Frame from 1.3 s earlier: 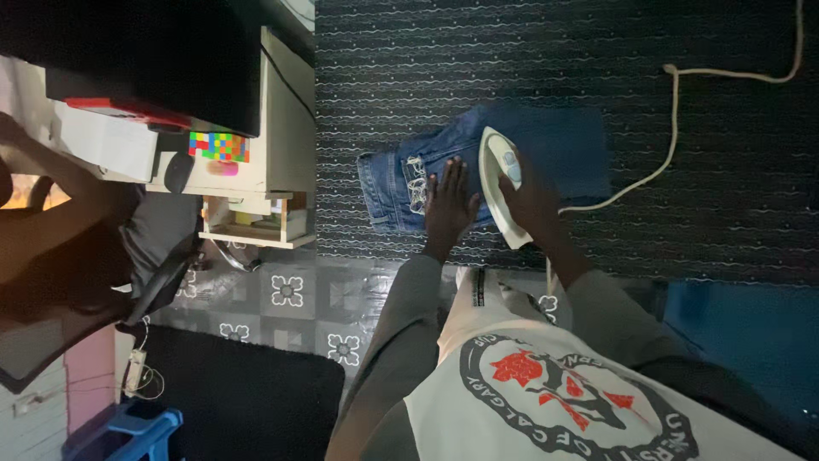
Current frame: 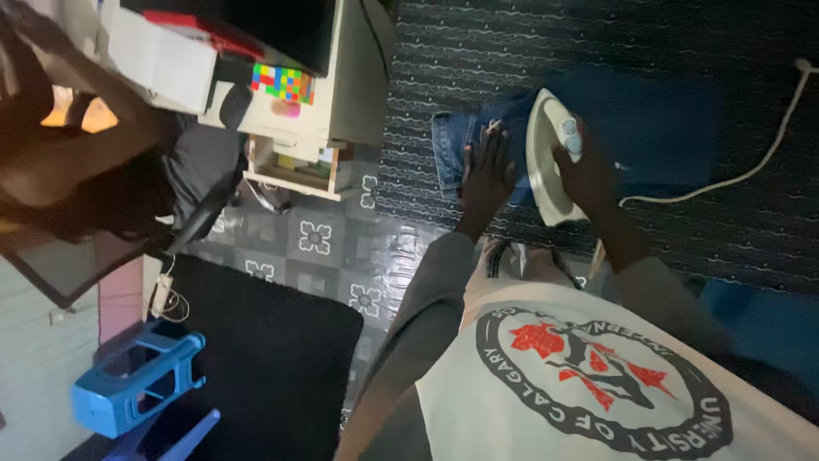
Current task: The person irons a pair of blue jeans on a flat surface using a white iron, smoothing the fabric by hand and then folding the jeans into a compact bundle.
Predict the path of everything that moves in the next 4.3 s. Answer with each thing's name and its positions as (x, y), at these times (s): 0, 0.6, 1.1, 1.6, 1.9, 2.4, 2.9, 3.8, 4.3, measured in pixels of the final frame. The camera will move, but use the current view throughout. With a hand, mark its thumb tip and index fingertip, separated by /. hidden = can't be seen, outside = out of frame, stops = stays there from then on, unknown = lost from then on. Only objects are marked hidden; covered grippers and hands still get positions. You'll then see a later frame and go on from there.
white clothes iron: (555, 156) (554, 189) (654, 137) (750, 52) (753, 41) (773, 61) (784, 68) (803, 93) (803, 93)
blue jeans: (599, 133) (599, 133) (599, 133) (599, 133) (599, 133) (599, 133) (599, 133) (631, 188) (471, 272)
left hand: (512, 166)/(503, 135) (511, 161)/(500, 129) (591, 171)/(582, 140) (659, 162)/(623, 136) (672, 154)/(643, 132) (672, 147)/(641, 120) (661, 154)/(641, 128) (663, 202)/(647, 181) (498, 224)/(483, 213)
right hand: (552, 155)/(571, 130) (553, 187)/(570, 157) (652, 140)/(678, 122) (743, 85)/(763, 72) (740, 78)/(771, 50) (758, 93)/(765, 84) (770, 98)/(770, 95) (663, 135)/(669, 123) (503, 180)/(515, 137)

